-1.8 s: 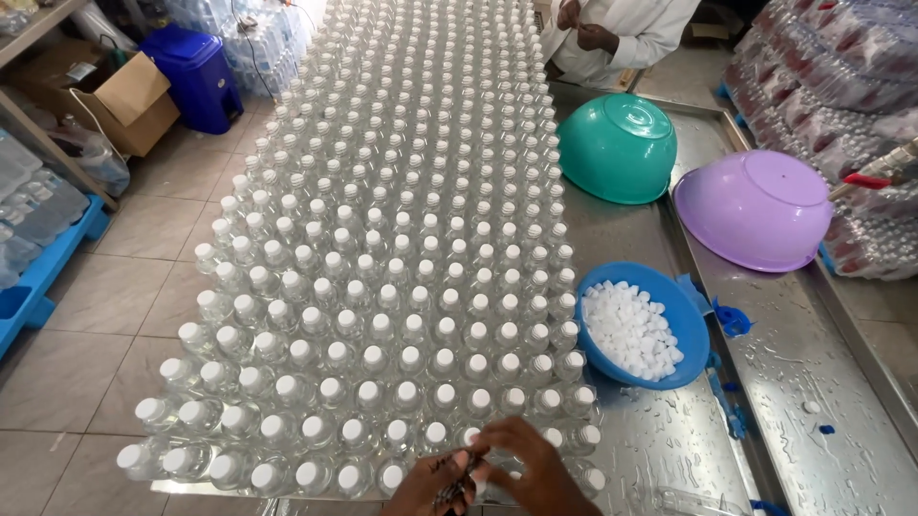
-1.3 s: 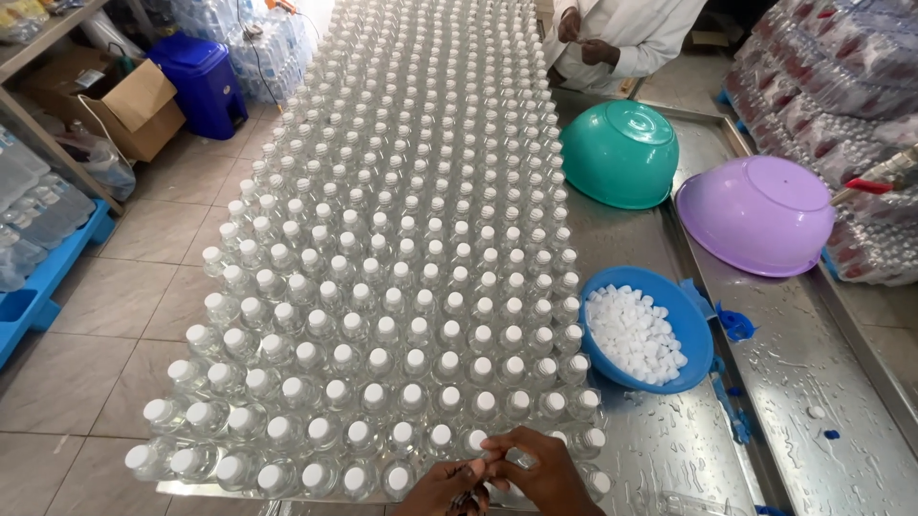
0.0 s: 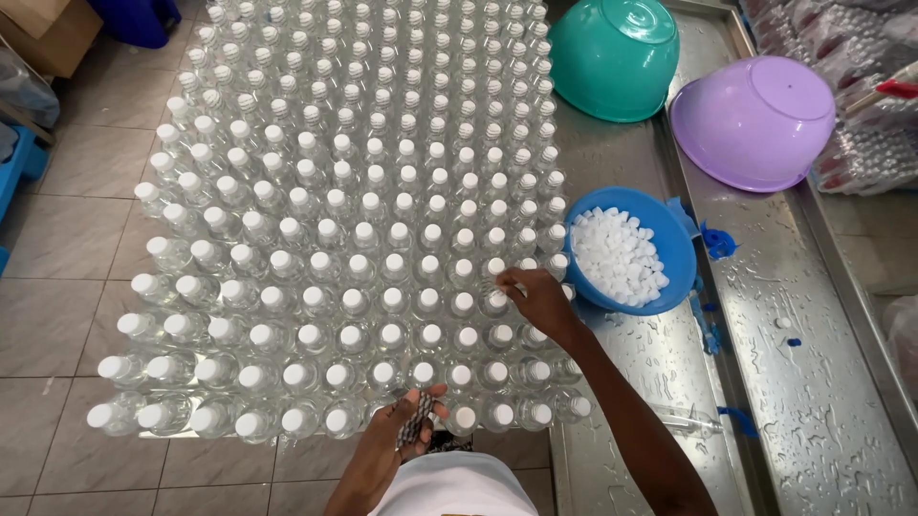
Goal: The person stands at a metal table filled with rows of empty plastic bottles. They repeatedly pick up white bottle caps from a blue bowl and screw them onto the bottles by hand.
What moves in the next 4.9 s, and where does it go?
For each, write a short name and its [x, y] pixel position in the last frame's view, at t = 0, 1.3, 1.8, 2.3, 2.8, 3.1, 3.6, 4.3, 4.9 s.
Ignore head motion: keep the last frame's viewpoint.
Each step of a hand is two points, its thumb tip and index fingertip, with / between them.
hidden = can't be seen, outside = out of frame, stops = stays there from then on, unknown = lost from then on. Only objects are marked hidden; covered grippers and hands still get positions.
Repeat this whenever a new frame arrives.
bundle of patterned cap seals: [415, 421] [404, 444] [405, 446] [408, 435] [402, 443] [396, 417] [394, 446] [414, 446] [405, 417]
clear cap seal: [514, 290] [499, 298] [498, 298] [496, 299] [498, 298] hidden hidden hidden hidden
clear cap seal: hidden hidden hidden hidden hidden hidden hidden [439, 412] [499, 241]
left hand: [415, 393]/[446, 390] [403, 415]/[436, 411] [405, 416]/[437, 412] [407, 406]/[436, 406] [402, 413]/[432, 413] [390, 392]/[430, 388] [397, 409]/[425, 415] [423, 408]/[450, 429] [399, 391]/[427, 384]
right hand: [501, 286]/[498, 281] [503, 298]/[503, 292] [499, 295]/[500, 292] [496, 305]/[501, 305] [500, 310]/[495, 295] [495, 309]/[494, 284] [402, 448]/[398, 419] [434, 414]/[429, 399] [497, 239]/[491, 232]

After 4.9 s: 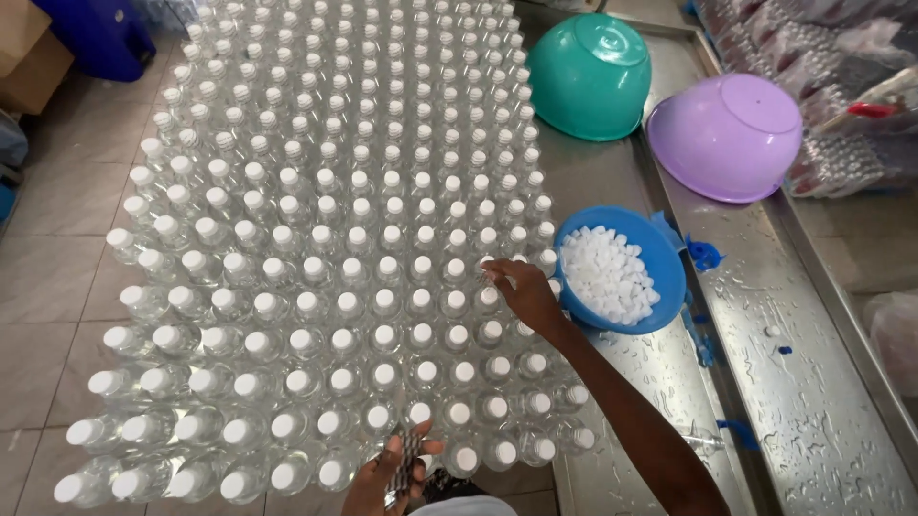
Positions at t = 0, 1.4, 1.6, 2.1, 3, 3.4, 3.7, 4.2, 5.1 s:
bundle of patterned cap seals: [403, 463] [438, 439] [439, 459] [433, 447] [400, 446] [395, 442] [393, 444] [396, 446] [429, 419]
clear cap seal: hidden hidden hidden [494, 408] [493, 259] [493, 259] [492, 263] [489, 259] hidden
right hand: [489, 272]/[482, 264] [447, 423]/[434, 390] [449, 442]/[438, 425] [465, 412]/[458, 402] [489, 258]/[484, 248] [485, 265]/[491, 254] [487, 265]/[494, 265] [492, 271]/[486, 252] [477, 349]/[467, 320]

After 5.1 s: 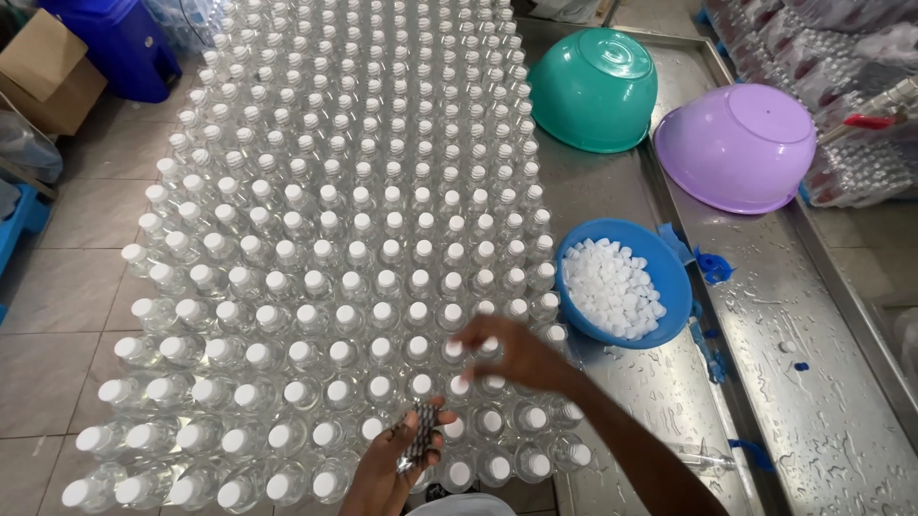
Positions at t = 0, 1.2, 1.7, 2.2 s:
bundle of patterned cap seals: [419, 436] [402, 455] hidden hidden
left hand: [413, 419]/[437, 405] [392, 431]/[422, 418] unknown
right hand: [465, 368]/[456, 338] [478, 239]/[472, 236] [489, 249]/[488, 245] [490, 263]/[486, 254]

